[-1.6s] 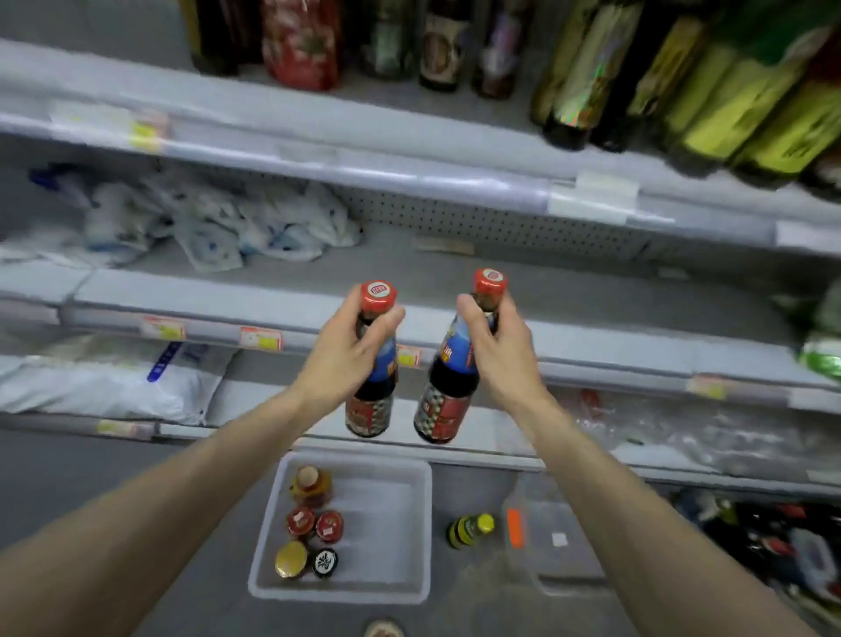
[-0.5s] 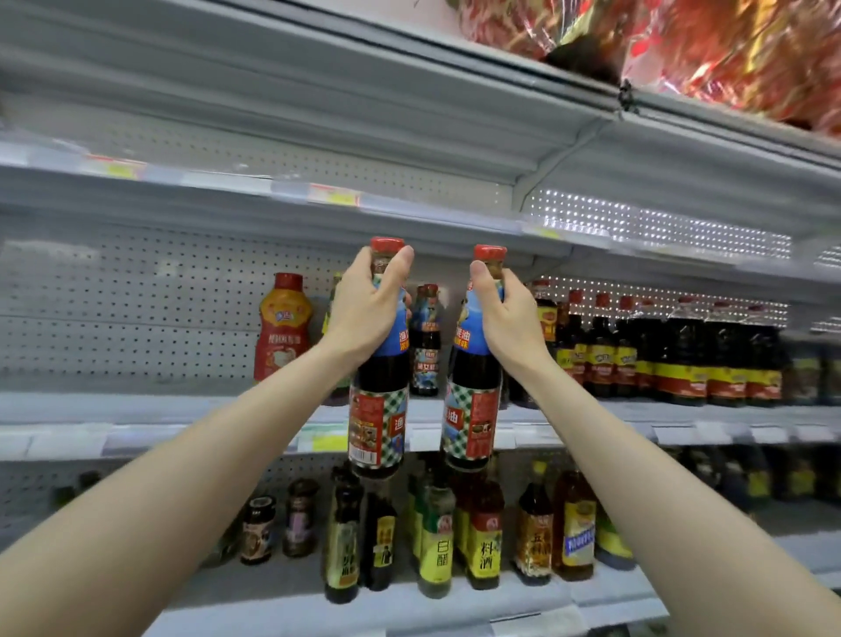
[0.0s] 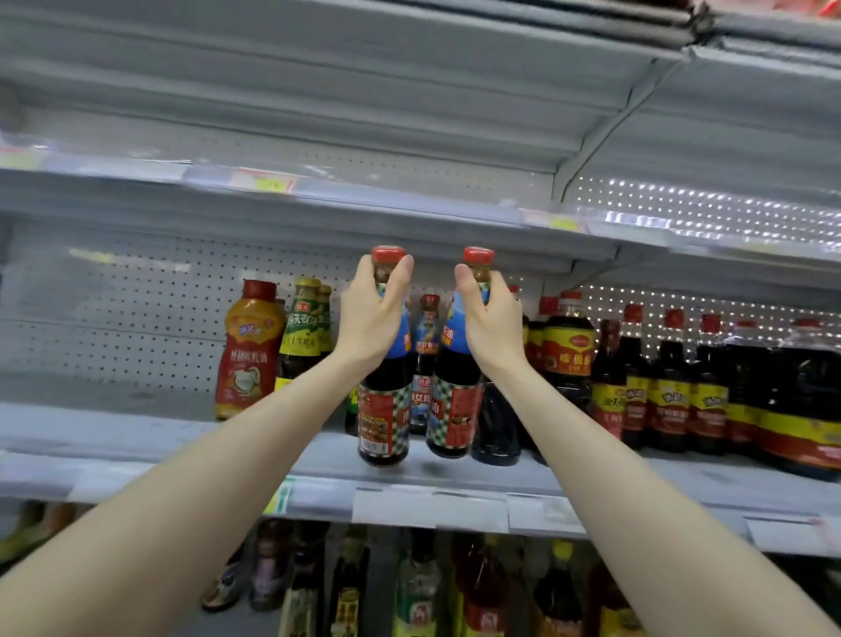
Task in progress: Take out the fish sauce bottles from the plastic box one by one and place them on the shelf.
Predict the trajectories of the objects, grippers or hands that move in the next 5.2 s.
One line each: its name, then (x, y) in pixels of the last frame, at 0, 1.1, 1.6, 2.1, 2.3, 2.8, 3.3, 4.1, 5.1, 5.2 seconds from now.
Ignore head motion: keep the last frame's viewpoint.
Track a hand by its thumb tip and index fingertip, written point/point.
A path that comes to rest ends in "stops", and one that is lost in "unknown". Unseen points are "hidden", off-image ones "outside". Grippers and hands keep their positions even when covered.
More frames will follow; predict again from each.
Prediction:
dark sauce bottle with red cap and blue label: (461, 357) (439, 374) (438, 374) (430, 374) (429, 374) (430, 373) (427, 372) stops
left hand: (406, 258)/(401, 273) (403, 277)/(381, 281) (395, 333)/(388, 343) (403, 365)/(389, 357) (394, 368)/(383, 357) stops
right hand: (457, 267)/(459, 292) (437, 295)/(454, 299) (435, 337)/(446, 330) (420, 370)/(440, 360) (411, 377)/(446, 365) (416, 384)/(446, 367) (424, 389)/(449, 372) (427, 387)/(445, 372) stops

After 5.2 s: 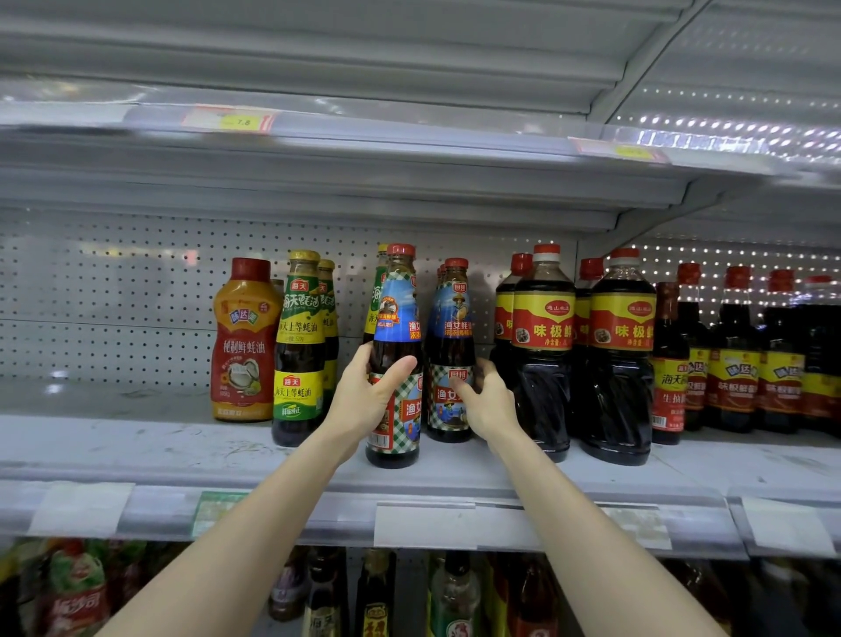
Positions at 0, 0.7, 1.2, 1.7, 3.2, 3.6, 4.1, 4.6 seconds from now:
dark sauce bottle with red cap and blue label: (397, 359) (397, 359) (431, 360) (446, 360) (461, 363) stops
left hand: (409, 353)/(399, 341) (409, 354)/(386, 347) (435, 353)/(431, 354) (434, 368)/(420, 367) (438, 364)/(442, 352) (439, 359)/(449, 359) stops
right hand: (454, 373)/(470, 355) (464, 367)/(480, 355) (468, 368)/(458, 369) (475, 376)/(462, 377) (492, 364)/(475, 364) (491, 363)/(472, 368) (480, 363)/(477, 358) (480, 366)/(481, 355)

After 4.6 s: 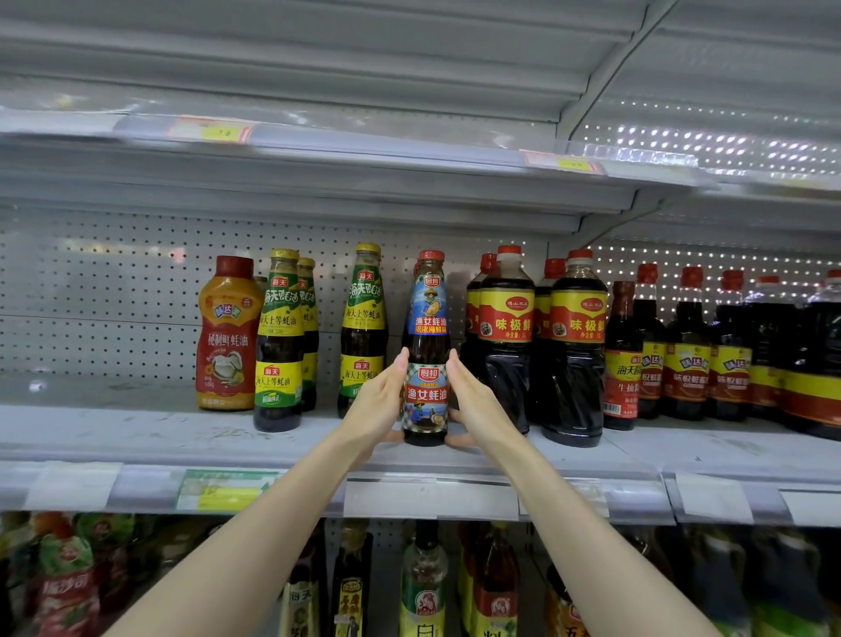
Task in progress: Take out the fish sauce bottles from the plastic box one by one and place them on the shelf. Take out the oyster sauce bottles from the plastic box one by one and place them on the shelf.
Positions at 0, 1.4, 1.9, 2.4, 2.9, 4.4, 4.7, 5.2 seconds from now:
left hand: (410, 350)/(420, 346) (400, 351)/(410, 358) (377, 386)/(379, 382) (195, 491)/(211, 448) outside outside outside outside
right hand: (445, 356)/(449, 347) (465, 361)/(464, 351) (460, 389)/(455, 377) (305, 463)/(322, 445) outside outside outside outside

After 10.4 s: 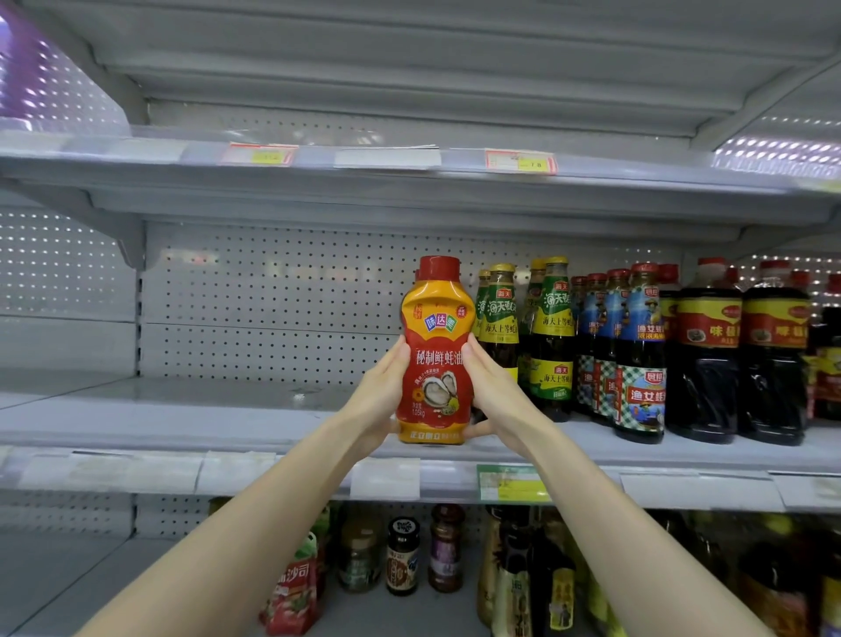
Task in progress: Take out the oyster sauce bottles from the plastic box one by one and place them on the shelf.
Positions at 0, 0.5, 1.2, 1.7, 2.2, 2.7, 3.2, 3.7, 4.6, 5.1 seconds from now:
orange and red oyster sauce squeeze bottle: (436, 352) (436, 349) (438, 347) (436, 346) (436, 346) (434, 345) (435, 345) (434, 345) (419, 339) (419, 339)
left hand: (410, 336)/(421, 330) (405, 333)/(428, 342) (404, 333)/(430, 343) (403, 333)/(427, 344) (403, 332)/(429, 345) (402, 332)/(423, 340) (403, 329)/(428, 340) (402, 326)/(424, 338) (391, 368)/(388, 360) (319, 583)/(317, 549)
right hand: (461, 336)/(466, 326) (460, 337)/(467, 330) (463, 338)/(467, 335) (460, 337)/(463, 337) (459, 337)/(461, 337) (455, 336)/(456, 336) (457, 338)/(455, 336) (456, 336)/(455, 336) (434, 359)/(439, 352) (394, 562)/(392, 549)

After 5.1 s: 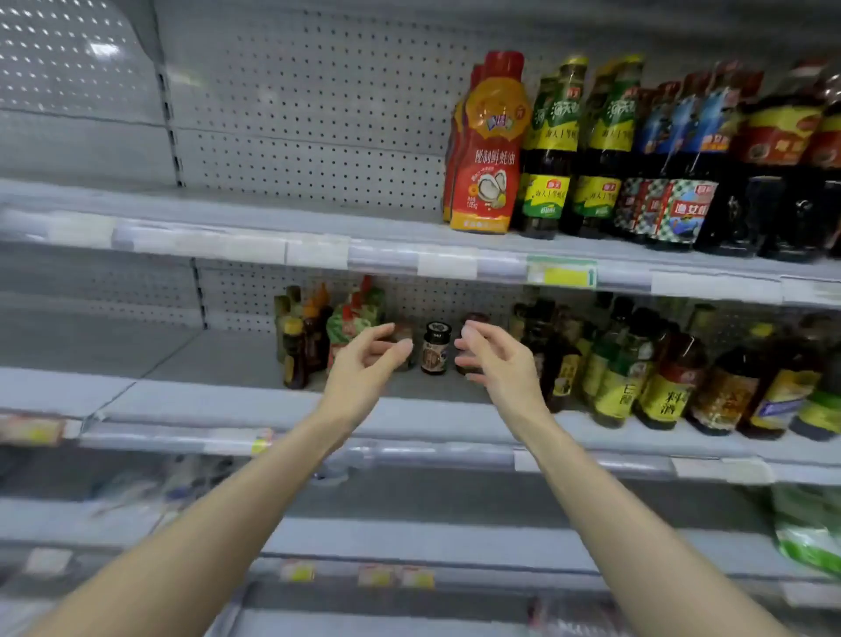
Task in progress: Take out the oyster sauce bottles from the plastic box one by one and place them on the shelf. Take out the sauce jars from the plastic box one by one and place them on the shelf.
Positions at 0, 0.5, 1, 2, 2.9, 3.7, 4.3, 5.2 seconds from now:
red-lidded sauce jar with purple label: hidden outside outside outside outside outside (344, 542) (452, 409)
red-lidded sauce jar with purple label: hidden outside outside outside outside outside (425, 544) (521, 397)
left hand: (407, 338)/(399, 322) (338, 629)/(325, 611) outside outside outside outside (370, 498)/(363, 486) (473, 363)/(459, 359)
right hand: (464, 329)/(460, 323) (388, 607)/(385, 607) outside outside outside outside (420, 492)/(431, 488) (504, 356)/(513, 350)

